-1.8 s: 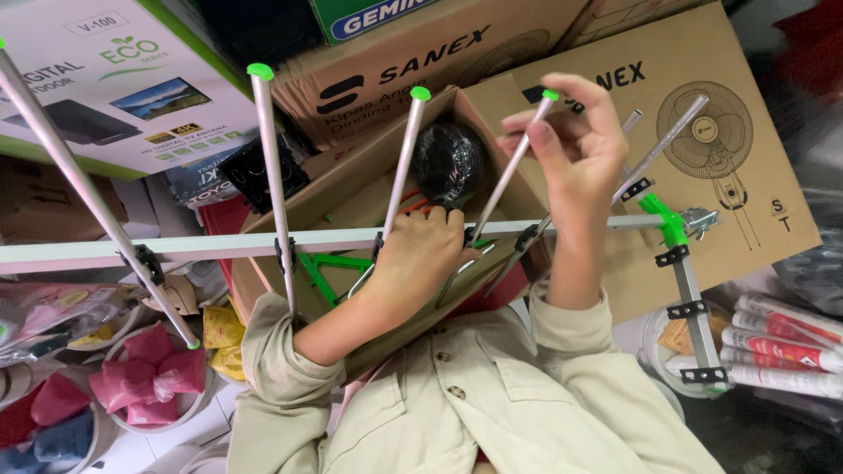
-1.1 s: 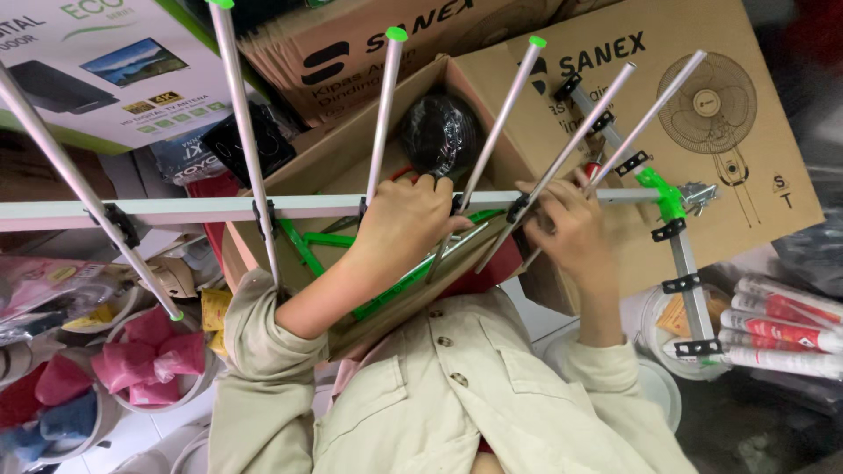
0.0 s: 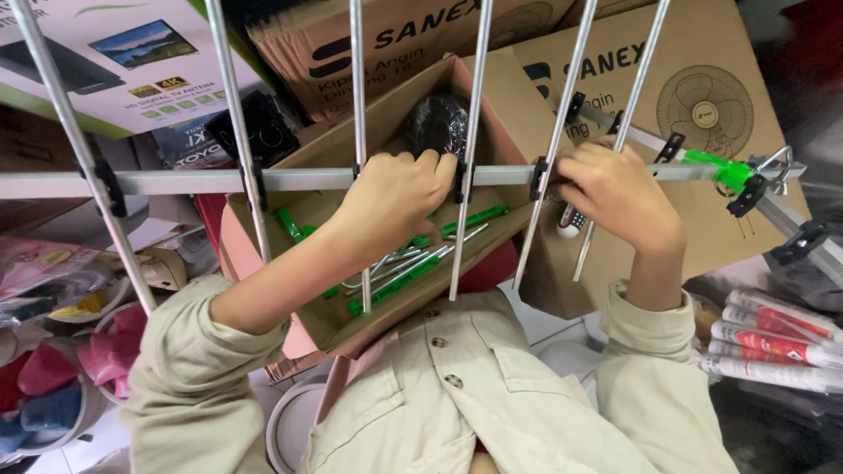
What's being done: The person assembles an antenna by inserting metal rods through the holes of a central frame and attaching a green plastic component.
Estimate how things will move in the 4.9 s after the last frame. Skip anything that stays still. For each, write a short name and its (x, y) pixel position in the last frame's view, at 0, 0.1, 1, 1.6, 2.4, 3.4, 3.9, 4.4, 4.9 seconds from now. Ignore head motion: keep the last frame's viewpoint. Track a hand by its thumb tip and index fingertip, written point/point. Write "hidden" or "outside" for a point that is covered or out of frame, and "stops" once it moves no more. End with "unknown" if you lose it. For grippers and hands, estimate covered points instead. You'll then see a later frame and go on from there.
aluminium antenna frame with rods: (464, 176) (460, 176) (448, 172) (452, 164) (463, 164) (454, 153) stops
green plastic component with metal loops: (415, 248) (415, 248) (415, 248) (415, 248) (415, 248) (415, 248) (405, 233) (416, 226) (424, 221)
left hand: (441, 229)/(431, 182) (428, 193)/(429, 176) (429, 188)/(422, 171) (445, 191)/(428, 165) (449, 180)/(433, 168) (441, 172)/(426, 147) (423, 163)/(424, 144) (423, 162)/(425, 151) (420, 160)/(419, 146)
right hand: (559, 192)/(562, 179) (554, 190)/(555, 176) (528, 223)/(510, 217) (548, 202)/(533, 204) (570, 187)/(552, 188) (433, 245)/(399, 228) (462, 247)/(421, 215) (437, 193)/(424, 177) (396, 214)/(382, 190)

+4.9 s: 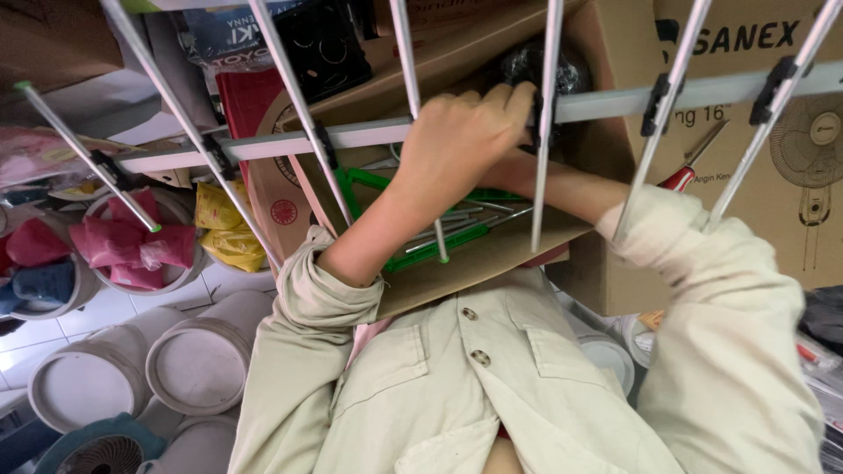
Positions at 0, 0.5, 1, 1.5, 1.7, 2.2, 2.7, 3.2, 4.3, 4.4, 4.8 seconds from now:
aluminium antenna frame with rods: (544, 112) (533, 104) (534, 106) (528, 106) (531, 107) (526, 102) (533, 99) (534, 98) (532, 107) (530, 107) (522, 99)
green plastic component with metal loops: (480, 187) (481, 181) (502, 150) (505, 155) (504, 157) (500, 158) (494, 159) (501, 168) stops
left hand: (504, 116)/(509, 98) (497, 116)/(509, 74) (510, 132)/(509, 82) (510, 137)/(497, 96) (510, 136)/(503, 89) (499, 119)/(496, 83) (514, 133)/(508, 76) (512, 130)/(501, 82) (511, 136)/(502, 93) (511, 136)/(506, 89) (507, 130)/(501, 81)
right hand: (440, 165)/(430, 135) (446, 142)/(443, 128) (425, 149)/(413, 122) (431, 172)/(419, 153) (434, 172)/(424, 155) (461, 177)/(454, 167) (507, 199)/(502, 198) (474, 200)/(463, 196) (488, 266)/(484, 253) (498, 271)/(497, 256) (513, 261)/(518, 259)

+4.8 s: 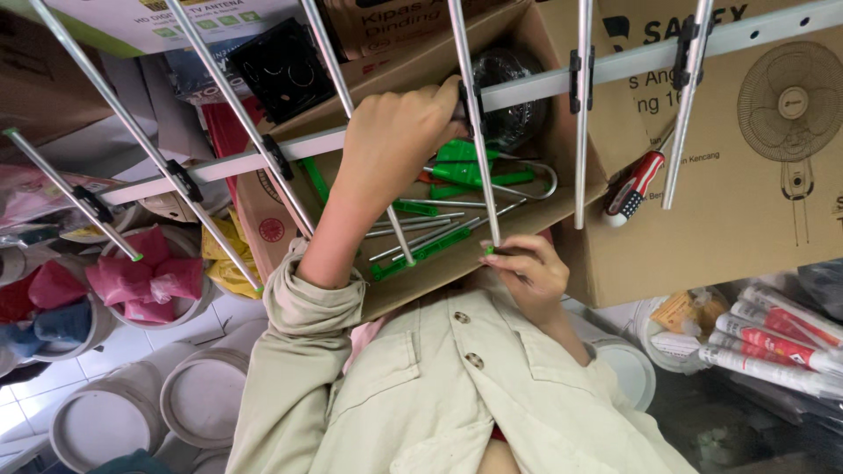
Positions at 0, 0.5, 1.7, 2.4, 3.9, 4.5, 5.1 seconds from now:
aluminium antenna frame with rods: (472, 101) (474, 105) (478, 115) (521, 160) (502, 138) (487, 116) (485, 112)
left hand: (462, 132)/(450, 87) (463, 135)/(448, 96) (465, 142)/(451, 110) (479, 164)/(482, 156) (482, 158)/(471, 131) (469, 143)/(459, 107) (470, 142)/(455, 106)
right hand: (489, 259)/(492, 256) (496, 255)/(504, 254) (493, 246)/(485, 234) (510, 219)/(524, 213) (489, 266)/(496, 258) (487, 250)/(496, 227) (495, 184)/(481, 175)

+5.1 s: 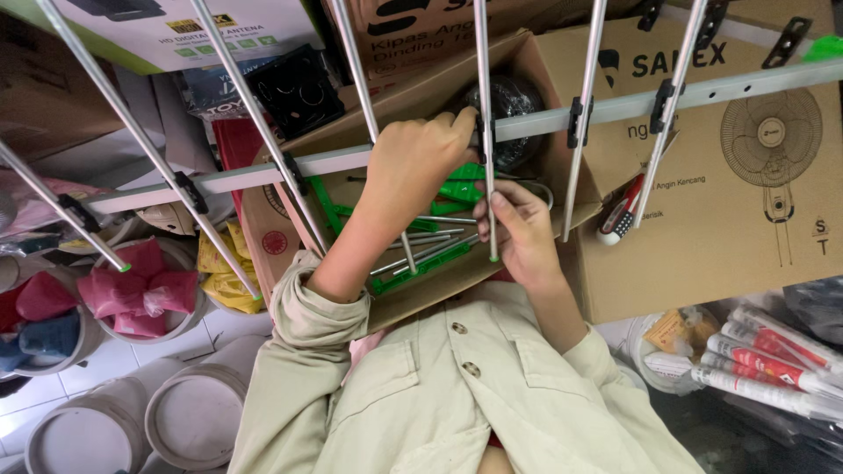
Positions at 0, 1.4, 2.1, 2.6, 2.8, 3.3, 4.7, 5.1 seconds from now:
aluminium antenna frame with rods: (486, 132) (480, 121) (482, 120) (480, 116) (476, 113) (471, 120) (465, 126) (463, 127)
small green end cap: (494, 259) (495, 251) (492, 246) (497, 246) (497, 244) (507, 249) (508, 253) (506, 257)
small green end cap: hidden hidden hidden hidden hidden (590, 233) (565, 238) (565, 242)
green plastic component with metal loops: (462, 183) (449, 199) (466, 237) stops
wrapped black cable coil: (503, 121) (503, 121) (521, 153) (532, 147) (520, 156) stops
left hand: (472, 159)/(459, 125) (456, 139)/(453, 104) (466, 144)/(452, 111) (462, 143)/(449, 108) (466, 145)/(448, 107) (462, 149)/(449, 107) (454, 152)/(432, 134) (452, 153)/(430, 136)
right hand: (494, 198)/(481, 190) (456, 210)/(443, 185) (418, 193)/(417, 182) (467, 166)/(467, 154) (537, 192)/(528, 177) (581, 235)/(598, 233) (567, 242)/(576, 242) (567, 243)/(587, 219)

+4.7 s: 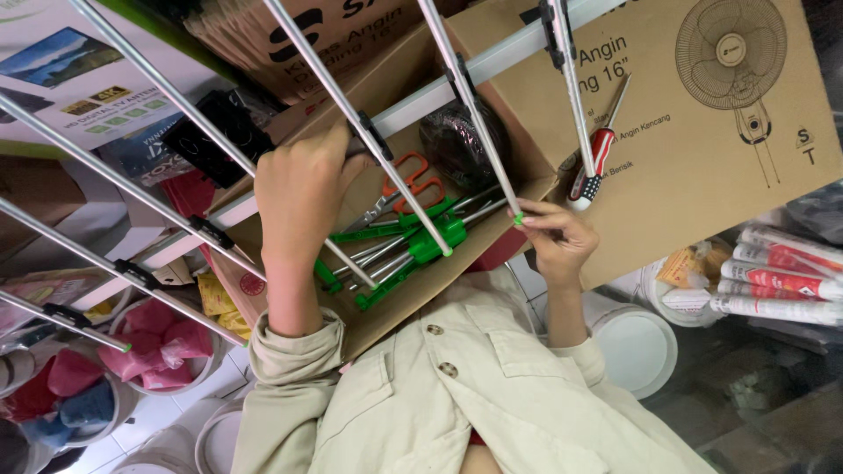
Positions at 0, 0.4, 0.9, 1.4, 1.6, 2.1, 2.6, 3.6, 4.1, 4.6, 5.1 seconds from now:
aluminium antenna frame with rods: (371, 133) (370, 135) (373, 140) (392, 153) (389, 151) (390, 152) (371, 138) (375, 155) (378, 148) (370, 151) (359, 150)
small green end cap: (447, 252) (445, 256) (448, 270) (445, 278) (443, 278) (438, 278) (428, 255) (412, 267) (413, 266) (415, 272) (416, 275)
small green end cap: (518, 219) (518, 222) (526, 231) (516, 229) (513, 228) (504, 224) (492, 219) (476, 239) (479, 238) (481, 242) hidden
left hand: (369, 161)/(338, 150) (367, 163)/(336, 152) (370, 169)/(347, 157) (385, 179)/(366, 156) (383, 180)/(366, 153) (383, 177)/(369, 142) (365, 170)/(343, 128) (340, 171)/(344, 139) (343, 168)/(347, 140) (362, 175)/(341, 141) (381, 185)/(331, 167)
right hand: (521, 222)/(528, 220) (520, 223)/(535, 195) (527, 232)/(529, 220) (524, 212)/(524, 204) (513, 208)/(523, 193) (516, 232)/(533, 228) (487, 168)/(477, 159) (399, 200)/(388, 201) (373, 200)/(368, 194) (487, 230)/(488, 218) (502, 259)/(498, 251)

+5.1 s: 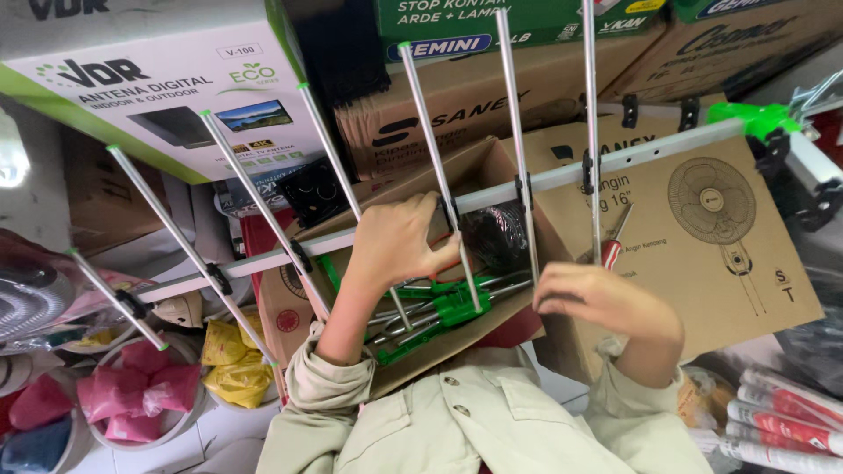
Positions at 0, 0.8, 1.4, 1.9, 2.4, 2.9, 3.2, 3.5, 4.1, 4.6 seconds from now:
small green end cap: (404, 46) (435, 97) (432, 92) (434, 92) (435, 94) (436, 99) (439, 95) (432, 89) hidden hidden
small green end cap: (478, 311) (469, 294) (467, 295) (467, 297) (466, 295) (464, 292) (464, 291) (463, 292) (471, 303) (478, 322)
small green end cap: hidden hidden hidden (517, 276) (517, 274) (516, 274) (515, 271) (513, 273) (526, 290) (536, 303)
small green end cap: hidden hidden (543, 56) (539, 54) (544, 64) (549, 70) (552, 72) (539, 67) hidden hidden
left hand: (462, 235)/(424, 218) (466, 250)/(439, 219) (464, 249)/(442, 215) (465, 250)/(440, 215) (464, 252)/(440, 216) (464, 253)/(438, 217) (466, 253)/(439, 216) (462, 247)/(436, 215) (466, 214)/(432, 190) (505, 208)/(481, 206)
right hand: (546, 310)/(541, 304) (557, 61)/(567, 46) (541, 61)/(545, 45) (543, 62)/(541, 44) (551, 85)/(540, 59) (553, 91)/(541, 80) (552, 154)/(573, 90) (542, 232)/(544, 213) (517, 233)/(512, 223) (522, 235)/(513, 218)

